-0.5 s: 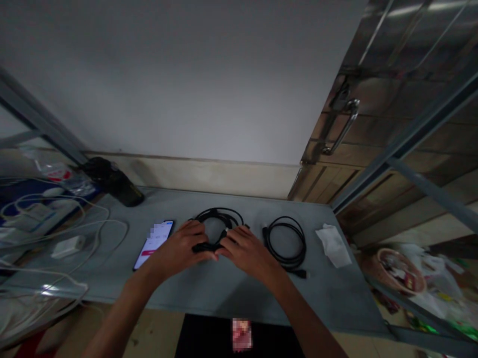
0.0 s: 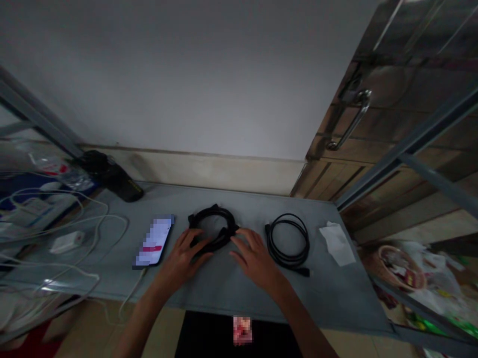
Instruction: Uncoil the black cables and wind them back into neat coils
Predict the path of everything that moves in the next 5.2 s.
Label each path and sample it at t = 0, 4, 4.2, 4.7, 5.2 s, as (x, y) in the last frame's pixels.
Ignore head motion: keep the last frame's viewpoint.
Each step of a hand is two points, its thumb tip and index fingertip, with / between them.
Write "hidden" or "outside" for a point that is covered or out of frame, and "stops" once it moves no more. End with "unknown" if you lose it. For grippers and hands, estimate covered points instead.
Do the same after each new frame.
black cable: (288, 243) (272, 283) (269, 287) (296, 286) (300, 289)
right hand: (231, 253)/(229, 239) (300, 303)/(288, 304) (307, 313)/(289, 310) outside/(425, 340) outside

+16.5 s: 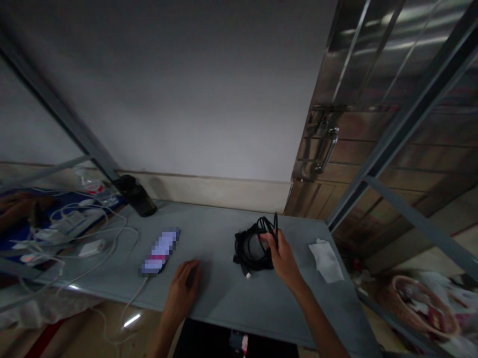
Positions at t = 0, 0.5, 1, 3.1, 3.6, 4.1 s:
black cable: (267, 233) (309, 204) (317, 208) (255, 312) (214, 309) (201, 293)
left hand: (200, 269)/(201, 263) (199, 270)/(201, 263) (239, 271)/(237, 258) (119, 288)/(132, 284) (181, 297)/(194, 296) (180, 282)/(186, 288)
right hand: (268, 233)/(263, 235) (318, 208)/(307, 211) (334, 218)/(318, 216) unknown

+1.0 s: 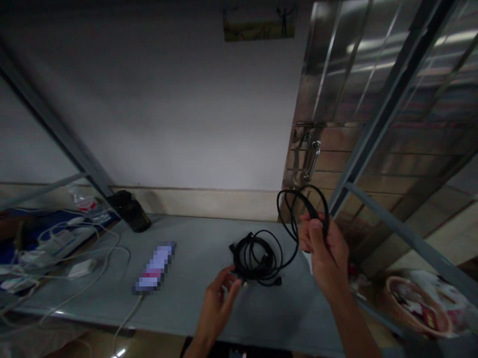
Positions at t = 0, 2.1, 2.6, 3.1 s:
black cable: (302, 213) (253, 322) (212, 322) (198, 306)
left hand: (236, 279)/(234, 267) (115, 305)/(128, 301) (178, 311)/(191, 310) (178, 294)/(183, 302)

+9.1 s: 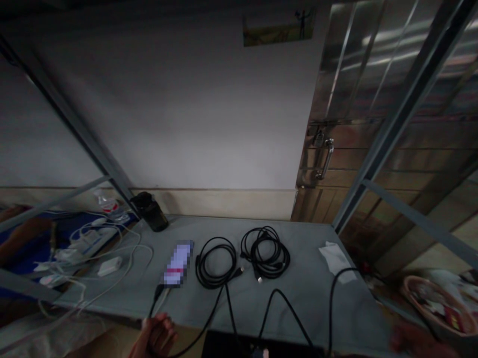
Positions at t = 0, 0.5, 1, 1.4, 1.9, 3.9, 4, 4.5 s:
black cable: hidden hidden (225, 294) (216, 262) (219, 258) stops
black cable: (265, 251) (265, 251) (265, 251) (265, 251) (264, 246) (284, 300) stops

